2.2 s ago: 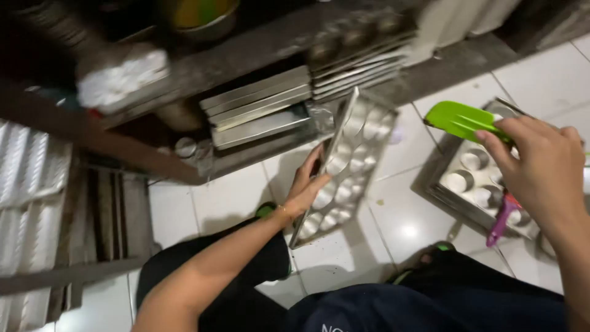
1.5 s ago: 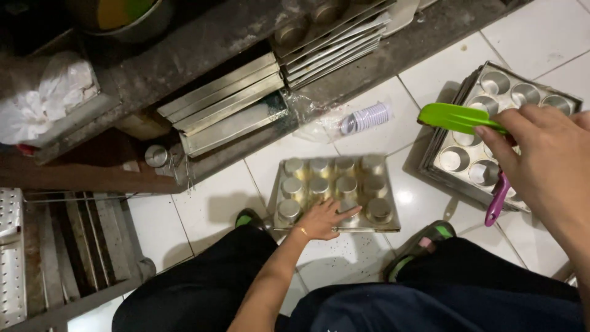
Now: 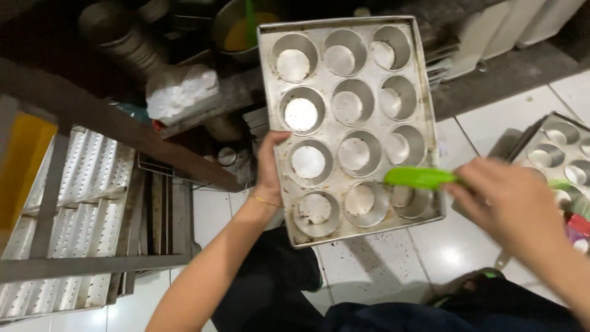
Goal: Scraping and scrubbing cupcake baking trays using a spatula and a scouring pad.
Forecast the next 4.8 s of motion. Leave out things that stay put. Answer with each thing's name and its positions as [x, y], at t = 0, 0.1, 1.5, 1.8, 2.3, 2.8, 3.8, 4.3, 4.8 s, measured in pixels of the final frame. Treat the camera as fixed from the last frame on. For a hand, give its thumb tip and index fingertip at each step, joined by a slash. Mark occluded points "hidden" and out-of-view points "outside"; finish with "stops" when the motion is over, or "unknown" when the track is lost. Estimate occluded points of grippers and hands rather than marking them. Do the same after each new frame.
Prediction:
metal 12-cup cupcake tray: [350, 129] [351, 128] [362, 109] [342, 104] [357, 107] [360, 113] [367, 109] [387, 122] [392, 126]
green plastic spatula: [456, 183] [439, 193] [406, 225] [391, 223] [395, 215] [395, 212] [400, 216] [398, 197] [398, 191]
left hand: [283, 132]/[307, 131] [284, 133]/[307, 131] [296, 133]/[316, 128] [287, 135]/[306, 126] [295, 139]/[314, 133] [292, 133]/[312, 128] [300, 133]/[319, 127] [316, 138]/[344, 130] [322, 143]/[348, 137]
right hand: [444, 189]/[463, 187] [426, 196]/[447, 191] [402, 237]/[410, 225] [385, 237]/[394, 224] [405, 233]/[379, 206] [417, 228]/[371, 186] [415, 230]/[384, 199] [393, 206]/[400, 194] [407, 206]/[388, 175]

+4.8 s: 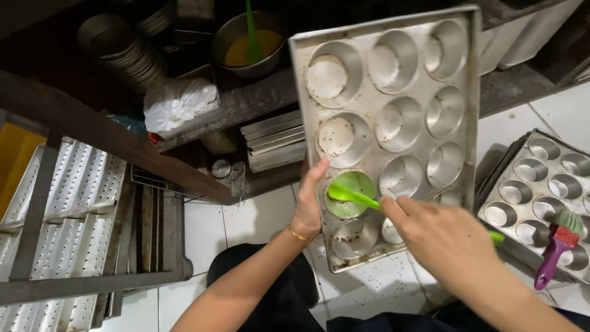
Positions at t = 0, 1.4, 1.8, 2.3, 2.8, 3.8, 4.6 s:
metal 12-cup cupcake tray: [391, 146] [405, 154] [401, 155] [408, 173] [415, 201] [413, 162] [370, 124]
green plastic spatula: [398, 210] [415, 215] [396, 198] [430, 174] [414, 175] [400, 189] [392, 239]
left hand: [322, 162]/[347, 155] [318, 151]/[353, 148] [324, 150]/[363, 151] [334, 152]/[369, 152] [356, 161]/[388, 170] [332, 140]/[369, 148] [292, 129]/[327, 120]
right hand: [407, 225]/[388, 194] [411, 225]/[412, 215] [386, 209]/[395, 200] [413, 182]/[424, 177] [409, 187]/[402, 183] [394, 204]/[392, 174] [400, 251]/[379, 222]

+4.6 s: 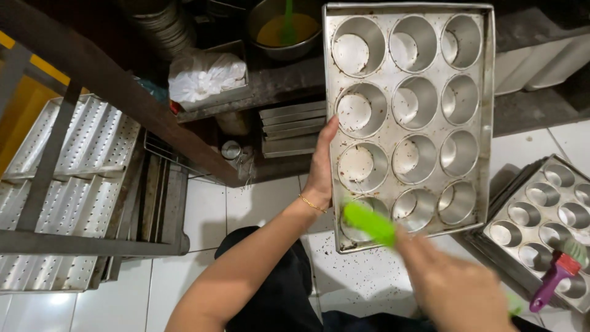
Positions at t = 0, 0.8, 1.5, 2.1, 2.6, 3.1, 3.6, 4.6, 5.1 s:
metal 12-cup cupcake tray: [410, 129] [413, 146] [412, 151] [388, 123] [383, 116] [410, 118] [414, 115] [447, 129] [449, 131]
green plastic spatula: [415, 247] [439, 217] [417, 230] [396, 247] [405, 250] [465, 222] [459, 233] [393, 246] [394, 245]
left hand: [331, 122]/[365, 119] [339, 124]/[369, 123] [346, 127]/[372, 124] [322, 120]/[344, 108] [308, 115]/[337, 104] [310, 120]/[343, 112] [307, 118]/[341, 110] [335, 134]/[360, 117] [340, 140]/[361, 111]
right hand: [421, 260]/[404, 228] [426, 221]/[427, 210] [410, 238]/[400, 219] [417, 268]/[395, 228] [428, 268]/[396, 231] [459, 236]/[453, 212] [456, 243]/[445, 221] [400, 261]/[382, 228] [395, 257]/[377, 227]

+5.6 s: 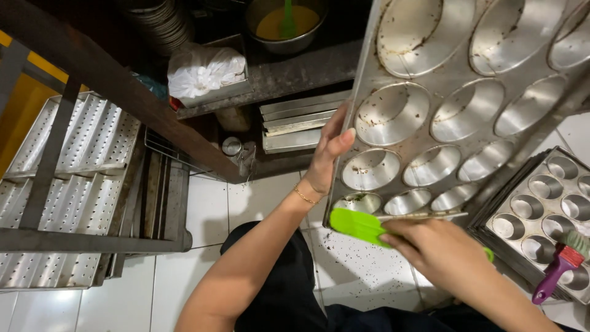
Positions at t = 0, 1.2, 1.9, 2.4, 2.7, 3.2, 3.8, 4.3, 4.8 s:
metal 12-cup cupcake tray: [454, 124] [382, 124] [372, 122] [363, 119] [374, 114] [380, 119] [395, 135] [404, 139] [395, 135]
green plastic spatula: [398, 234] [503, 197] [493, 207] [456, 230] [446, 223] [572, 183] [544, 191] [495, 198] [540, 192]
left hand: [349, 136]/[366, 97] [302, 105]/[333, 95] [298, 105]/[329, 98] [292, 119]/[317, 105] [303, 126]/[331, 111] [296, 107]/[329, 92] [311, 112]/[343, 104] [319, 112]/[355, 109] [307, 104]/[345, 99]
right hand: [384, 242]/[380, 226] [484, 198]/[500, 197] [468, 209]/[484, 213] [450, 238]/[463, 244] [452, 226]/[460, 234] [550, 188]/[563, 187] [512, 196]/[528, 193] [470, 207]/[478, 196] [508, 198]/[522, 194]

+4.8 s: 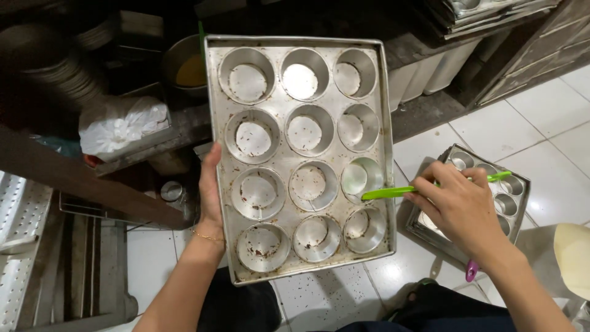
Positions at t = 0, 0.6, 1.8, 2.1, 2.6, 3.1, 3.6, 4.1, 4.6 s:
metal 12-cup cupcake tray: [304, 159] [313, 160] [300, 156] [280, 150] [288, 151] [289, 152] [269, 140] [270, 135] [273, 140]
green plastic spatula: [429, 188] [401, 198] [397, 210] [393, 214] [399, 202] [405, 199] [405, 219] [402, 209] [397, 225]
left hand: [215, 143]/[255, 133] [228, 146]/[266, 138] [220, 144]/[258, 134] [204, 140]/[234, 126] [205, 138]/[240, 128] [205, 138]/[238, 127] [192, 146]/[223, 129] [206, 159]/[232, 139] [216, 164]/[237, 143]
right hand: [407, 198]/[417, 192] [390, 213]/[392, 203] [377, 213]/[390, 213] [373, 218]/[387, 217] [384, 211]/[391, 203] [389, 211]/[395, 202] [379, 218]/[395, 212] [379, 207]/[397, 209] [371, 221]/[386, 221]

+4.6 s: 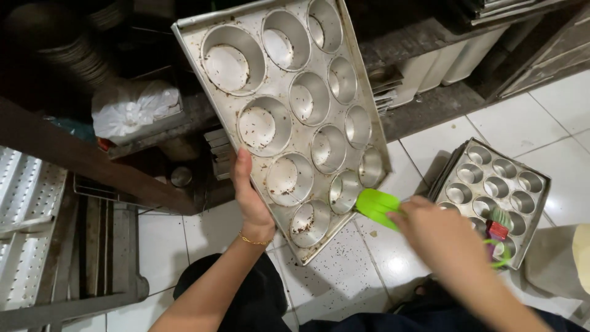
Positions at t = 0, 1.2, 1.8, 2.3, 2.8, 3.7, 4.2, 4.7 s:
metal 12-cup cupcake tray: [297, 129] [365, 121] [375, 135] [377, 146] [394, 176] [395, 202] [373, 149] [372, 140]
green plastic spatula: [419, 224] [440, 204] [391, 211] [380, 214] [379, 200] [359, 225] [365, 237] [382, 233]
left hand: [238, 151]/[258, 131] [260, 148]/[306, 128] [270, 131]/[305, 124] [283, 134]/[322, 130] [305, 141]/[342, 144] [337, 159]/[356, 167] [271, 127]/[304, 120] [253, 127]/[283, 116]
right hand: [392, 218]/[406, 219] [418, 194]/[427, 201] [373, 216]/[391, 214] [361, 218]/[376, 218] [367, 214]/[365, 202] [370, 241]/[337, 231] [351, 247]/[354, 221] [392, 239]/[355, 224]

